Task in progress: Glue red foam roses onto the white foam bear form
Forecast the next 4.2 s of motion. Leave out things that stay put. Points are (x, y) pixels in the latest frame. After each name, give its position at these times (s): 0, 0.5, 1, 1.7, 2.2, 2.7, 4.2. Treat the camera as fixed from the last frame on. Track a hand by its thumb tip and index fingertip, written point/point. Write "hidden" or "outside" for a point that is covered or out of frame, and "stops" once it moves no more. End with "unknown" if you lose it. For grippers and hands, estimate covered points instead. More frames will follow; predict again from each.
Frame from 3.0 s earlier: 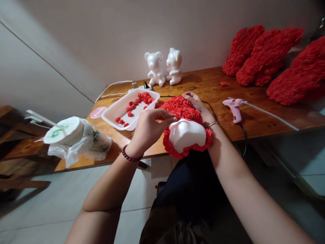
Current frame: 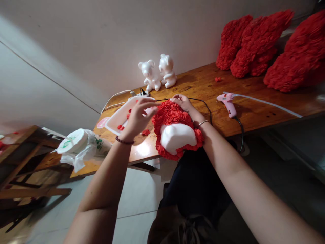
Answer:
foam bear partly covered in red roses: (175, 128) (175, 128) (160, 119) (159, 118) (160, 117) (160, 117) (173, 128)
red foam rose: hidden hidden (125, 115) (136, 122) (159, 127) (160, 124) hidden
right hand: (169, 99)/(174, 99) (170, 100)/(171, 101) (173, 95)/(179, 102) (175, 96)/(180, 103) (176, 96)/(179, 101) (176, 96)/(180, 101) (170, 100)/(172, 102)

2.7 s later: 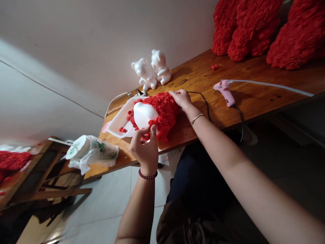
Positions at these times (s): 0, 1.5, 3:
foam bear partly covered in red roses: (156, 115) (169, 125) (171, 126)
left hand: (153, 126)/(151, 131) (144, 131)/(143, 129) (151, 131)/(151, 123)
right hand: (169, 92)/(174, 96) (162, 97)/(164, 99) (161, 102)/(163, 101)

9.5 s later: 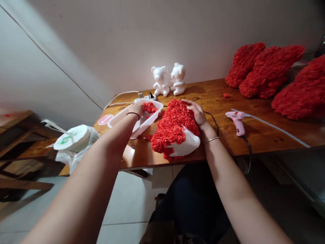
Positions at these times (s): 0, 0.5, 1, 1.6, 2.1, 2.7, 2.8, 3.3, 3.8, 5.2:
foam bear partly covered in red roses: (176, 129) (174, 129) (173, 130) (171, 130) (171, 130) (170, 131) (169, 131) (171, 130) (176, 130) (188, 95)
red foam rose: hidden hidden (167, 111) (166, 115) (166, 118) hidden hidden hidden hidden hidden
right hand: (187, 107)/(181, 102) (181, 109)/(180, 102) (179, 109)/(179, 103) (177, 110)/(177, 104) (177, 110)/(177, 104) (177, 111)/(177, 105) (177, 111)/(177, 105) stops

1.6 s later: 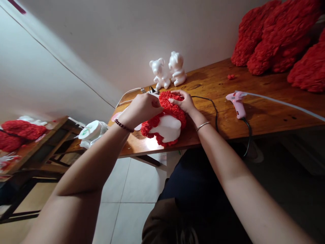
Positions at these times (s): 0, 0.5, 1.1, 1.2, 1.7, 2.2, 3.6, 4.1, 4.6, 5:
foam bear partly covered in red roses: (166, 119) (166, 120) (166, 120) (165, 120) (166, 120) (171, 119) (178, 83) (181, 86) (179, 86) (179, 89)
left hand: (160, 109)/(157, 113) (161, 112)/(162, 112) (160, 112)/(164, 112) (161, 112)/(163, 111) (157, 107)/(160, 108) (158, 118)/(161, 114) (167, 107)/(161, 98) (170, 110)/(166, 104) (170, 109)/(166, 104) (176, 113)/(175, 109)

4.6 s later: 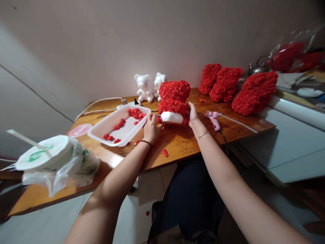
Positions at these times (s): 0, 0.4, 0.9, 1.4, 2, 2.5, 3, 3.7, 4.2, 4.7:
pink hot glue gun: (213, 118) (213, 118) (213, 118) (213, 118) (213, 118) (213, 118) (213, 118) (215, 114) (222, 99) (192, 85)
left hand: (164, 123)/(160, 118) (168, 127)/(167, 124) (173, 132)/(170, 124) (174, 133)/(171, 124) (162, 123)/(161, 118) (157, 122)/(159, 113) (172, 127)/(165, 117) (171, 127)/(169, 120) (171, 128)/(170, 121) (169, 126)/(166, 119)
right hand: (190, 101)/(179, 105) (186, 99)/(182, 99) (189, 107)/(182, 105) (180, 111)/(179, 103) (173, 118)/(172, 107) (172, 118)/(174, 106) (185, 112)/(184, 103) (211, 118)/(214, 120) (214, 99)/(215, 102) (186, 88)/(187, 90)

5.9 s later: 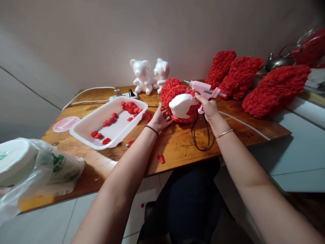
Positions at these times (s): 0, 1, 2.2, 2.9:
foam bear partly covered in red roses: (179, 101) (198, 102) (168, 94) hidden
pink hot glue gun: (203, 91) hidden (269, 132) (226, 144)
left hand: (161, 102)/(170, 108) (173, 104)/(196, 109) (151, 105)/(164, 102) unknown

